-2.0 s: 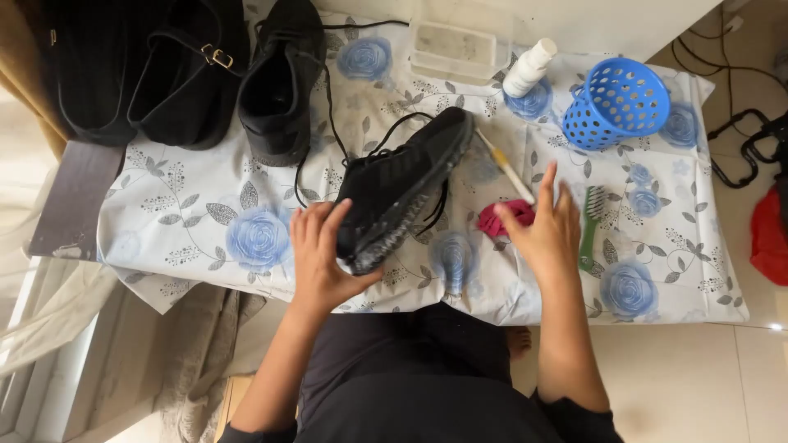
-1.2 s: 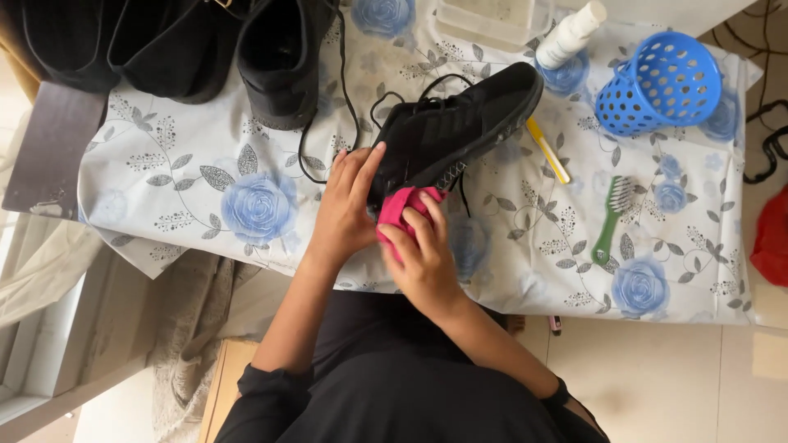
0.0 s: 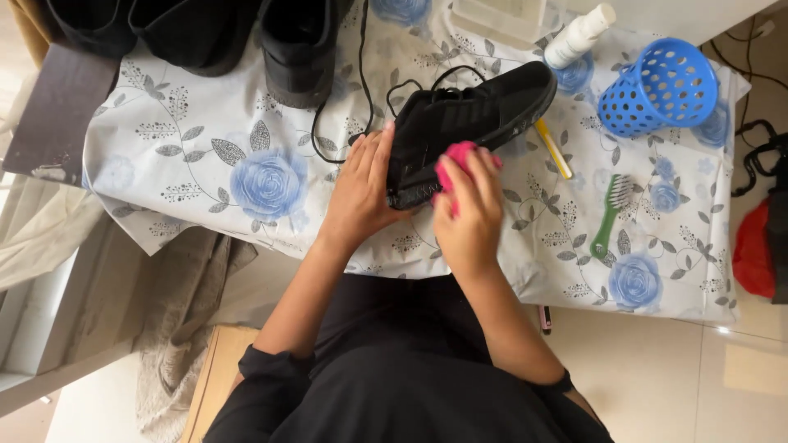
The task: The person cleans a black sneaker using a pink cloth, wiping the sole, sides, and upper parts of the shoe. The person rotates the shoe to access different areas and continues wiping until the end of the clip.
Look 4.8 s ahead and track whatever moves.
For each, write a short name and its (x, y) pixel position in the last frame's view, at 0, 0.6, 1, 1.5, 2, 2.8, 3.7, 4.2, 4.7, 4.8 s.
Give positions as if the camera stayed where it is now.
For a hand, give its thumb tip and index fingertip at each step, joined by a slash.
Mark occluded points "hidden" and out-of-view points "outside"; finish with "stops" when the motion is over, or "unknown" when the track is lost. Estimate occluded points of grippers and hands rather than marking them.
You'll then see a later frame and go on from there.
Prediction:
black lace-up sneaker: (465, 129) (472, 128) (476, 130) (471, 134) (474, 132) (475, 129) (464, 123) (469, 116) (461, 114) (461, 108)
pink cloth: (461, 164) (412, 180) (414, 189) (458, 227) (451, 222) (466, 184) (491, 136) (488, 162) (492, 133) (478, 122)
left hand: (412, 205)/(391, 123) (400, 184)/(373, 134) (406, 195)/(396, 138) (409, 215)/(407, 133) (407, 210)/(411, 133) (407, 206)/(408, 129) (410, 197)/(398, 122) (428, 185)/(422, 102) (443, 166)/(445, 122) (444, 163)/(444, 121)
right hand: (455, 187)/(444, 160) (398, 224)/(377, 193) (404, 220)/(384, 202) (463, 233)/(456, 213) (455, 228)/(451, 209) (451, 193)/(448, 177) (476, 148)/(476, 138) (472, 166)/(500, 136) (491, 147)/(488, 139) (473, 141)/(467, 134)

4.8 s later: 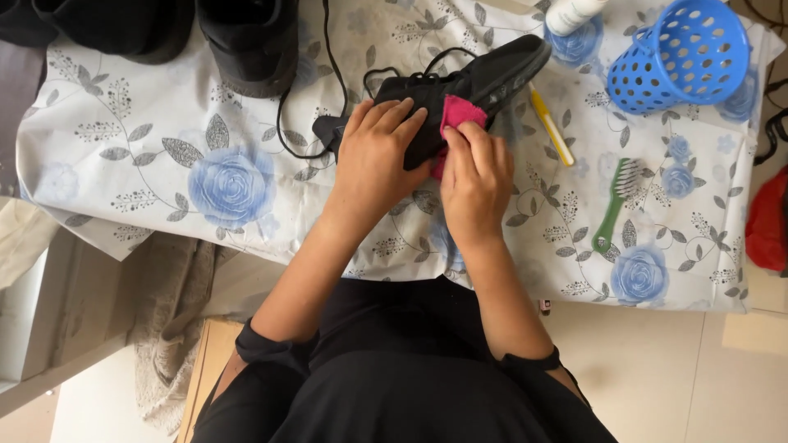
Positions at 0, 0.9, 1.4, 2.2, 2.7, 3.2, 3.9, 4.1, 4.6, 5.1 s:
pink cloth: (458, 123) (448, 224) (433, 208) (426, 199) (424, 197) (425, 200) (422, 195) (423, 192) (430, 186) (443, 185)
left hand: (425, 163)/(423, 115) (453, 216)/(454, 211) (421, 174)/(406, 114) (413, 171)/(395, 123) stops
right hand: (455, 143)/(447, 135) (468, 223)/(469, 231) (450, 150)/(437, 131) (455, 160)/(441, 133) (450, 178)/(441, 153) (457, 179)/(448, 154) (448, 178)/(437, 153) (453, 174)/(442, 152) (443, 174)/(433, 145) (469, 151)/(469, 134)

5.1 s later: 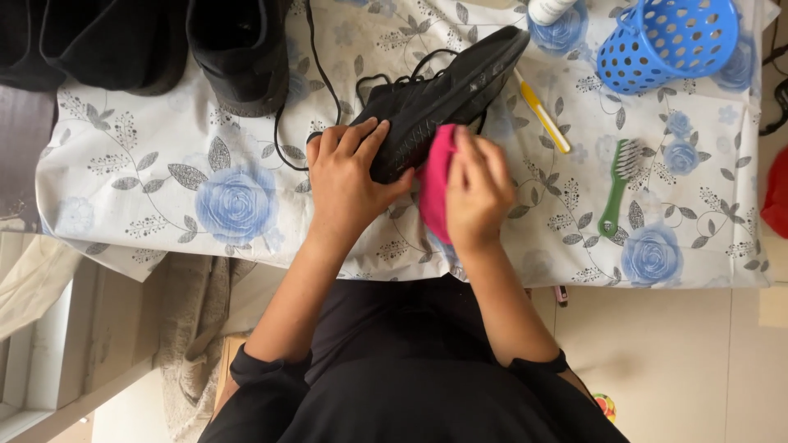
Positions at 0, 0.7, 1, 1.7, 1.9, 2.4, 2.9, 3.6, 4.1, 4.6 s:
black lace-up sneaker: (437, 101) (414, 114) (417, 119) (414, 122) (416, 120) (422, 118) stops
pink cloth: (437, 182) (409, 202) (418, 207) (412, 197) (414, 194) (410, 190) (411, 186) (412, 188) (413, 190) (438, 181)
left hand: (412, 168)/(385, 126) (380, 214)/(370, 137) (373, 216)/(371, 137) (378, 220)/(369, 136) (380, 221)/(369, 137) (382, 215)/(370, 136) (383, 215)/(369, 134) (380, 210)/(371, 134) stops
right hand: (460, 146)/(458, 129) (396, 201)/(396, 193) (374, 204)/(370, 206) (407, 182)/(409, 181) (426, 181)/(420, 177) (409, 186)/(401, 185) (419, 161)/(413, 163) (418, 167)/(414, 170) (424, 168)/(422, 173) (458, 150)/(461, 148)

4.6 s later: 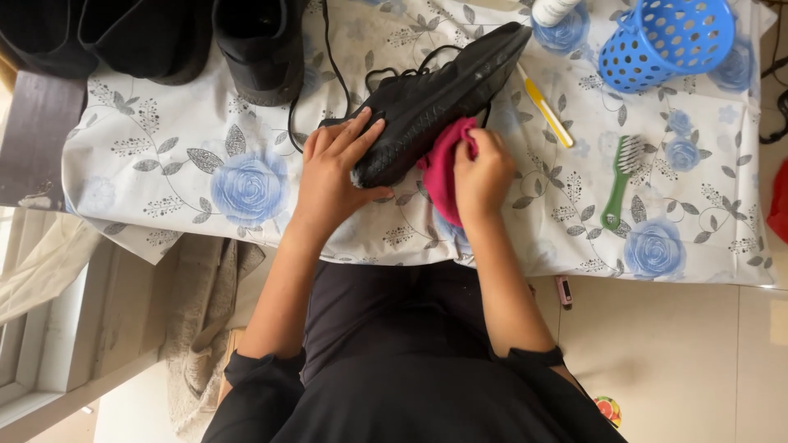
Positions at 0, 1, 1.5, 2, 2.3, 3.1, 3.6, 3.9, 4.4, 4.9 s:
black lace-up sneaker: (433, 103) (422, 117) (427, 108) (424, 111) (425, 114) (427, 123) (431, 112) (432, 110) (433, 111) (430, 120)
pink cloth: (445, 170) (451, 190) (388, 152) (431, 105) (479, 54) (539, 105) (493, 79) (489, 87) (513, 72) (483, 100)
left hand: (386, 199)/(380, 122) (449, 204)/(452, 193) (383, 188)/(367, 131) (386, 186)/(371, 130) (391, 184)/(373, 129) (364, 200)/(357, 135) (433, 148)/(432, 97) (436, 147)/(434, 101) (432, 148)/(430, 98) (430, 150)/(426, 110)
right hand: (464, 140)/(467, 137) (450, 211)/(448, 191) (401, 180)/(373, 175) (395, 143)/(405, 121) (488, 72)/(477, 64) (556, 88)/(558, 67) (500, 84)/(495, 72) (476, 107)/(463, 102) (534, 51)/(525, 49) (449, 130)/(435, 121)

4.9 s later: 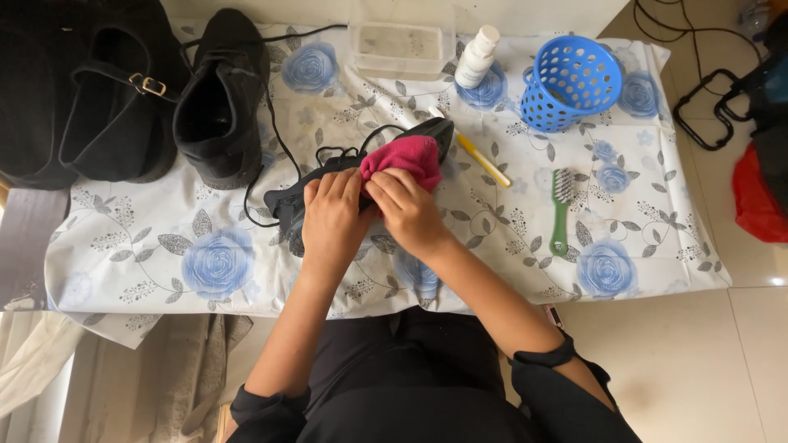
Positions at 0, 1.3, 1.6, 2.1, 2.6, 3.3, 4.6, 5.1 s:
black lace-up sneaker: (367, 182) (369, 180) (363, 188) (370, 189) (356, 191) (353, 192) (385, 113) (367, 118)
pink cloth: (404, 161) (475, 148) (400, 157) (436, 161) (455, 144) (432, 142) (452, 120) (387, 123)
left hand: (373, 206)/(360, 174) (377, 210)/(361, 173) (376, 210)/(359, 183) (401, 206)/(379, 162) (400, 160)/(401, 148) (400, 158)/(406, 154) (379, 116)/(315, 57) (376, 138)/(346, 127)
right hand: (379, 190)/(366, 184) (500, 117)/(499, 108) (383, 178)/(379, 173) (439, 145)/(457, 111) (475, 147)/(463, 126) (454, 131)/(443, 128) (432, 154)/(434, 152) (387, 86)/(380, 95)

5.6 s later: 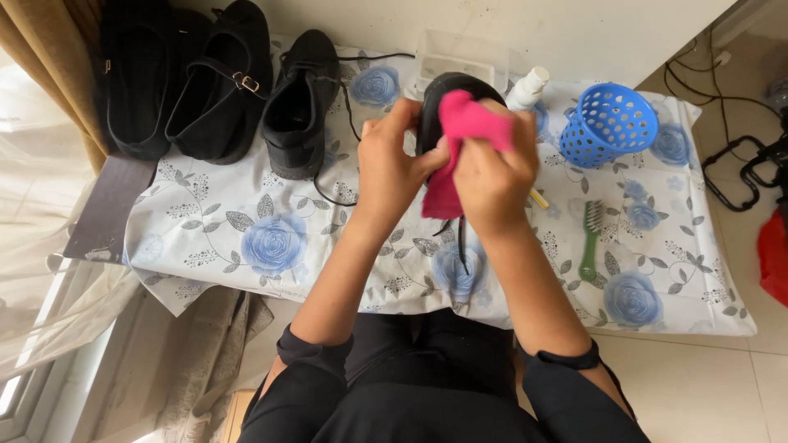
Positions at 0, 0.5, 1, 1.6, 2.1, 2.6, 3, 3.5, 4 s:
black lace-up sneaker: (446, 117) (454, 113) (461, 121) (414, 151) (409, 164) (412, 172) (420, 184) (381, 191) (414, 179)
pink cloth: (465, 133) (451, 138) (491, 128) (448, 176) (445, 190) (461, 187) (439, 184) (437, 201) (408, 180)
left hand: (444, 141)/(428, 125) (446, 152)/(429, 127) (466, 140)/(435, 128) (409, 174)/(382, 169) (408, 191)/(383, 190) (411, 197)/(383, 193) (427, 212)/(401, 205) (367, 207)/(323, 162) (373, 204)/(334, 178)
right hand: (455, 121)/(457, 127) (454, 123)/(447, 132) (502, 111)/(481, 117) (457, 168)/(449, 174) (449, 174)/(440, 177) (469, 170)/(461, 170) (462, 177)/(430, 183) (466, 180)/(459, 166) (371, 198)/(369, 161)

